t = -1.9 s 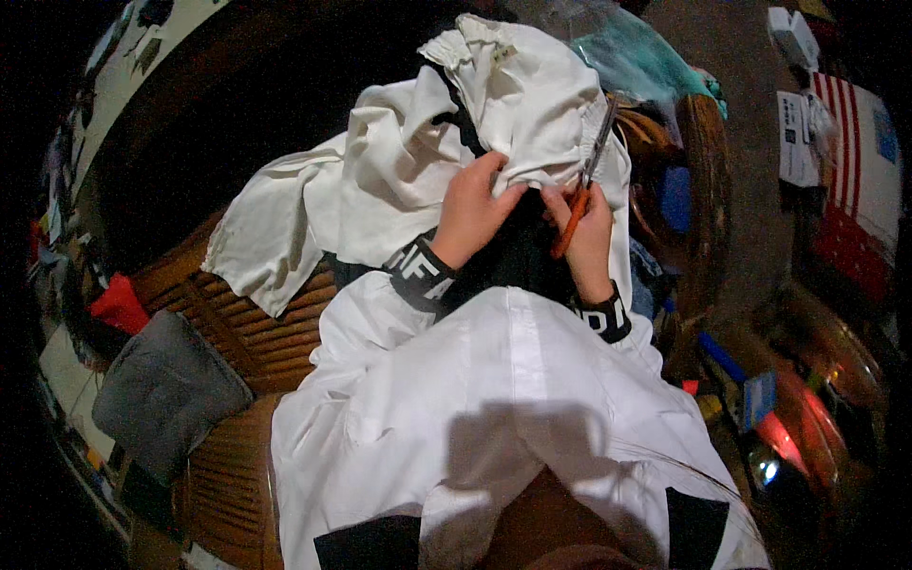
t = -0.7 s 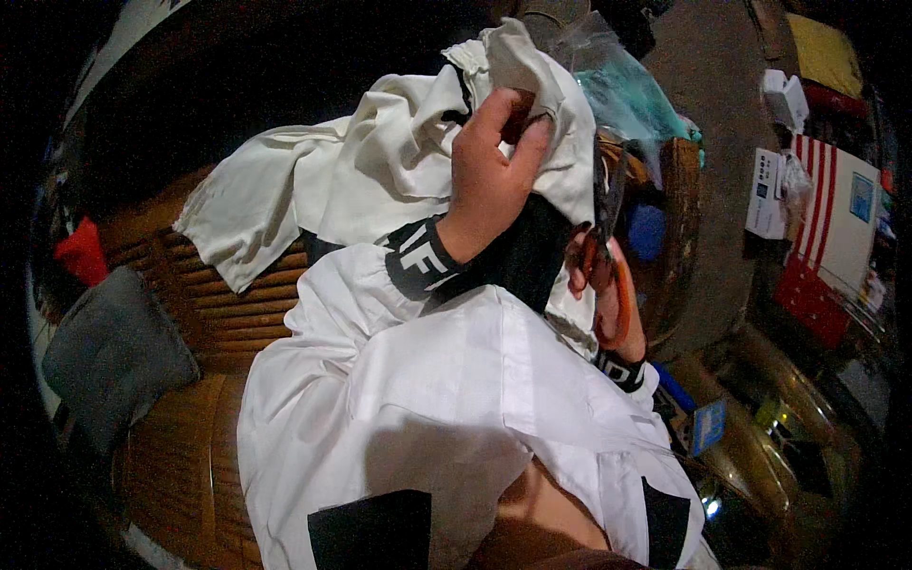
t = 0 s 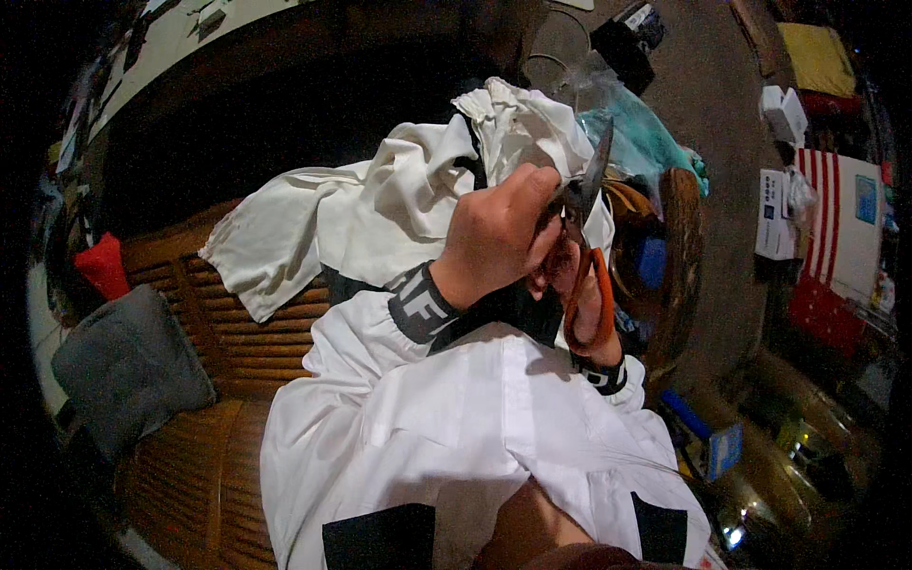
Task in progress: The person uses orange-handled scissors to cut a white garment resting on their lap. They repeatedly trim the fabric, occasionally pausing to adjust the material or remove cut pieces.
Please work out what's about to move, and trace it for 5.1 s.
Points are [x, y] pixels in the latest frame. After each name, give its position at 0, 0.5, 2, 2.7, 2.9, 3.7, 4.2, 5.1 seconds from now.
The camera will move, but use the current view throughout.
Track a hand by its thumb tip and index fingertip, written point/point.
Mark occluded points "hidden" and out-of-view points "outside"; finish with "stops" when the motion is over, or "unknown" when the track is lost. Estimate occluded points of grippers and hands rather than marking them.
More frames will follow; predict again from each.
orange-handled scissors: [577, 232] [582, 249] [547, 256] [530, 256] [547, 254] [555, 248] [564, 228] [549, 224]
white garment: [416, 185] [423, 191] [421, 194] [412, 198] [414, 197] [401, 202] stops
left hand: [554, 215]/[552, 186] [533, 231]/[529, 222] [509, 241]/[502, 237] [509, 228]/[500, 204] [511, 244]/[504, 232] [539, 165]/[529, 121] [518, 141]/[517, 111] [527, 150]/[523, 163]
right hand: [579, 280]/[546, 222] [589, 277]/[549, 249] [548, 270]/[529, 293] [513, 288]/[520, 279] [546, 279]/[521, 266] [576, 285]/[526, 258] [561, 261]/[538, 237] [567, 254]/[524, 237]

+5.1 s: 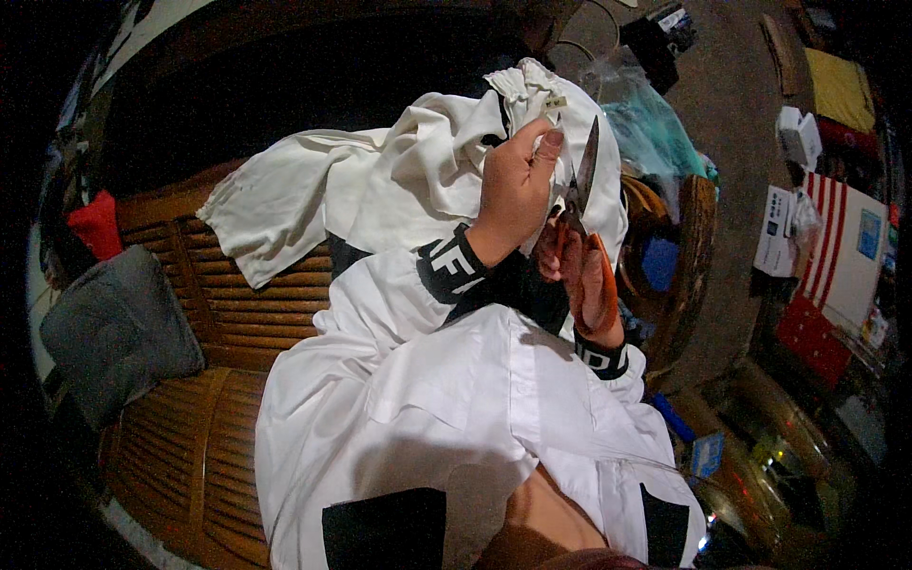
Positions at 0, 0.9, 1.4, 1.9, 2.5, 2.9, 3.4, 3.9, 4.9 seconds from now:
orange-handled scissors: [576, 214] [573, 214] [565, 213] [573, 219] [623, 210] [608, 201] [655, 227] [581, 208] [571, 233]
white garment: [422, 168] [424, 171] [425, 171] [429, 169] [432, 170] [437, 170] [434, 171] [454, 175] [467, 159]
left hand: [562, 136]/[554, 148] [562, 173]/[548, 186] [555, 171]/[542, 185] [559, 179]/[555, 180] [549, 208]/[546, 204] [539, 181]/[551, 169] [519, 179]/[531, 155] [473, 138]/[488, 126] [468, 255]/[465, 249]
right hand: [593, 247]/[546, 224] [588, 225]/[544, 233] [581, 219]/[545, 248] [608, 221]/[549, 248] [647, 211]/[600, 218] [553, 208]/[561, 204] [605, 218]/[610, 216] [562, 214]/[576, 208] [527, 325]/[562, 310]

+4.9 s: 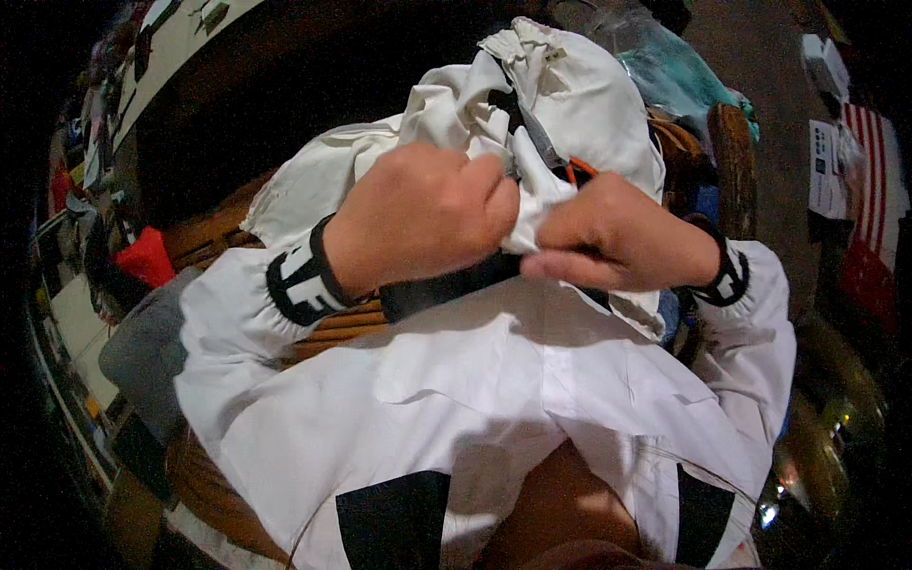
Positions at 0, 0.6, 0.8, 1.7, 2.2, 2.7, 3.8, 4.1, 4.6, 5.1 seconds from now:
orange-handled scissors: [559, 165] [559, 165] [559, 165] [562, 183] [569, 204] [557, 197] [540, 172] [547, 168] [549, 178] [552, 183]
white garment: [449, 121] [526, 153] [534, 114] [423, 133] [437, 131] [427, 132] [424, 135] [425, 134] [427, 133] [418, 139]
left hand: [475, 216]/[467, 209] [483, 183]/[482, 157] [503, 109]/[497, 80] [491, 145]/[499, 125] [518, 152]/[513, 132] [517, 150]/[508, 132] [536, 93]/[510, 95] [520, 116]/[512, 104] [517, 128]/[516, 101] [519, 131]/[510, 91]
right hand: [538, 277]/[581, 259] [606, 215]/[630, 194] [649, 75]/[672, 63] [575, 225]/[582, 208] [587, 245]/[559, 245] [563, 242]/[557, 249] [545, 212]/[531, 219] [564, 194]/[532, 215] [581, 202]/[529, 227] [560, 216]/[522, 216]

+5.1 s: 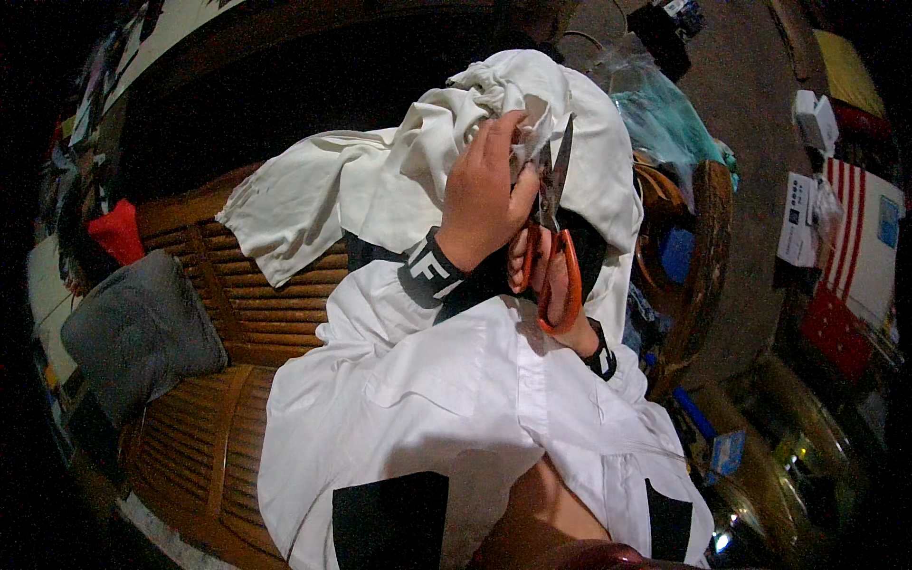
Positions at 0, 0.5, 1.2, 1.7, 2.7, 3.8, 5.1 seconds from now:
orange-handled scissors: [549, 219] [561, 210] [537, 207] [555, 203] [548, 212] [586, 203] [576, 171]
white garment: [428, 157] [427, 156] [404, 153] [422, 154] stops
left hand: [526, 166]/[526, 126] [539, 196]/[546, 179] [499, 86]/[508, 57] [525, 99]/[538, 128] [505, 103]/[537, 117] [555, 164]/[548, 167] [500, 166]/[490, 145]
right hand: [554, 252]/[515, 247] [572, 250]/[531, 218] [573, 273]/[507, 221] [580, 256]/[516, 208] [559, 239]/[515, 242] [605, 207]/[547, 236] [527, 209]/[544, 190]

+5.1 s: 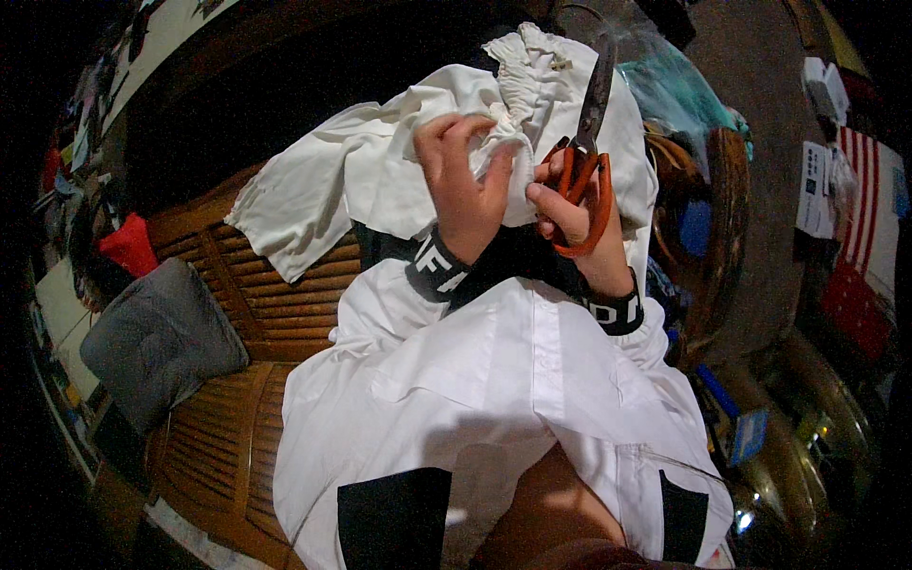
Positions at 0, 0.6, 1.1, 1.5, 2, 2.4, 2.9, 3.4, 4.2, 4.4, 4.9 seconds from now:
orange-handled scissors: [584, 147] [603, 146] [631, 134] [790, 164] [639, 175] [643, 174] [609, 246] [575, 219] [585, 197] [584, 191] [599, 179]
white garment: [428, 142] [421, 144] [419, 144] [498, 142] [443, 142] [442, 143] [460, 144] [455, 139] [443, 135] [438, 138] [439, 144]
left hand: [504, 147]/[491, 126] [498, 149]/[504, 144] [515, 173]/[513, 159] [511, 60]/[542, 0] [548, 194]/[546, 155] [567, 172]/[561, 140] [554, 168]/[558, 150] [554, 173]/[557, 155] [575, 103]/[577, 104] [570, 108]/[568, 117] [579, 121]/[577, 130]
right hand: [535, 190]/[552, 169] [531, 180]/[559, 161] [570, 145]/[595, 140] [683, 104]/[714, 115] [592, 174]/[603, 182] [597, 170]/[607, 175] [591, 263]/[585, 245] [555, 245]/[561, 233] [572, 224]/[558, 199] [580, 209]/[556, 193] [618, 195]/[571, 190]

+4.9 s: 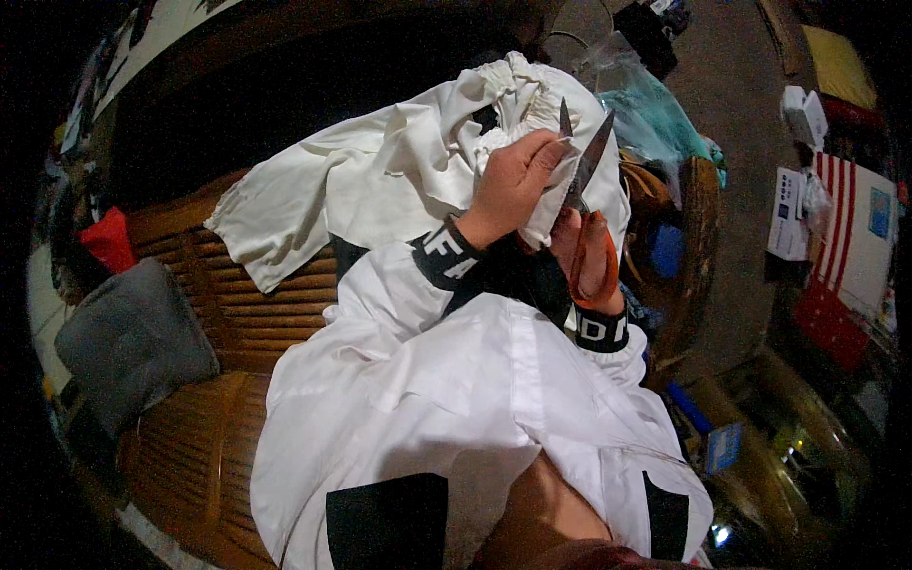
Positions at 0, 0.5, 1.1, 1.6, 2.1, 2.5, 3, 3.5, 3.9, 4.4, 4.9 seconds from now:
orange-handled scissors: [577, 201] [582, 205] [577, 212] [582, 206] [580, 249] [516, 252] stops
white garment: [425, 161] [416, 162] [414, 164] [413, 164] [449, 157] [401, 169] [411, 155] [461, 126] [460, 130] [448, 150] [454, 145]
left hand: [561, 145]/[558, 154] [565, 166]/[556, 181] [564, 183]/[553, 192] [560, 186]/[566, 173] [429, 86]/[453, 73] [491, 149]/[475, 125] [489, 145]/[487, 137] [394, 108]/[423, 63] [415, 71]/[410, 61] [442, 94]/[439, 101] [456, 113]/[430, 96]
right hand: [595, 217]/[549, 212] [611, 214]/[549, 222] [611, 204]/[560, 235] [615, 208]/[563, 213] [557, 252]/[584, 231] [538, 201]/[548, 188] [504, 144]/[506, 132] [519, 126]/[523, 104] [603, 110]/[614, 110] [531, 125]/[551, 119] [564, 116]/[559, 122]

